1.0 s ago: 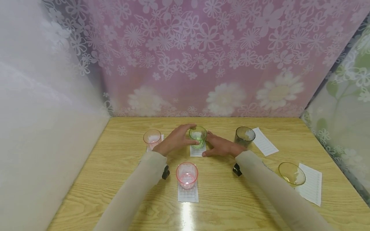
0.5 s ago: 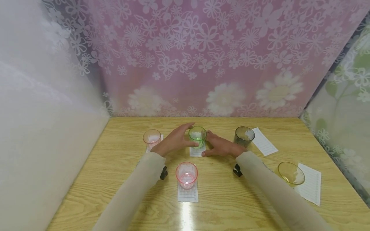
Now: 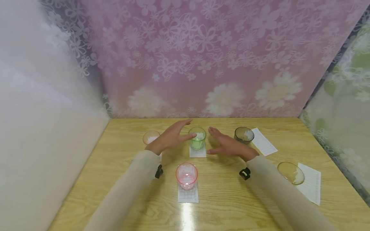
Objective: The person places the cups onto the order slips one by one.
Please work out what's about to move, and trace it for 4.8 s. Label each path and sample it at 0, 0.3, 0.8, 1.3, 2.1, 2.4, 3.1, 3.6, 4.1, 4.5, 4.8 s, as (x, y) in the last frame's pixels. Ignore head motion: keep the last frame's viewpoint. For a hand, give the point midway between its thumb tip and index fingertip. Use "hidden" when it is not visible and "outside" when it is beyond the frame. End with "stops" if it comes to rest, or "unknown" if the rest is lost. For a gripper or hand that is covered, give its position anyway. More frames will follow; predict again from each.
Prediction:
yellow glass cup: (289, 174) (289, 174) (289, 174) (289, 174) (289, 174) (289, 174) (289, 174) (289, 174) (289, 174) (289, 174) (299, 179)
left hand: (199, 126) (203, 122) (219, 124) (231, 128) (254, 139) (262, 144) (278, 158) (286, 166) (288, 170) (291, 173) (293, 173)
right hand: (211, 139) (215, 137) (228, 135) (245, 135) (276, 137) (288, 139) (309, 153) (316, 167) (317, 175) (318, 178) (318, 181)

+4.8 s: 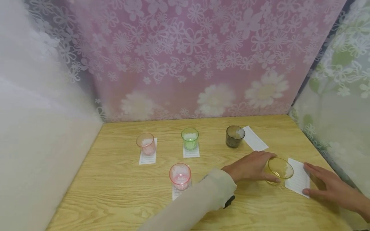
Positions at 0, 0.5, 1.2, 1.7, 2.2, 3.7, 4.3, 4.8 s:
yellow glass cup: (278, 171) (279, 170) (279, 171) (281, 169) (282, 169) (283, 175) stops
white paper order slip: (298, 178) (298, 178) (297, 177) (294, 178) (290, 180) (279, 187) stops
left hand: (282, 168) (284, 167) (284, 168) (284, 167) (286, 167) (287, 171) stops
right hand: (306, 175) (305, 176) (304, 176) (298, 174) (294, 174) (283, 179) (283, 182) (283, 182)

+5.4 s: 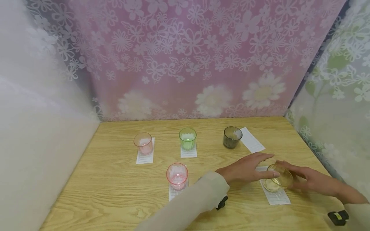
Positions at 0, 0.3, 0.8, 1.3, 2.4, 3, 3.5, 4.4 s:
dark gray glass cup: (232, 137) (232, 137) (232, 137) (232, 137) (235, 136) (234, 135) (236, 135) (240, 133)
left hand: (278, 164) (273, 153) (260, 135) (247, 128) (241, 132) (238, 132) (240, 132) (244, 130)
right hand: (285, 171) (287, 158) (278, 142) (265, 132) (253, 137) (252, 139) (252, 139) (249, 140)

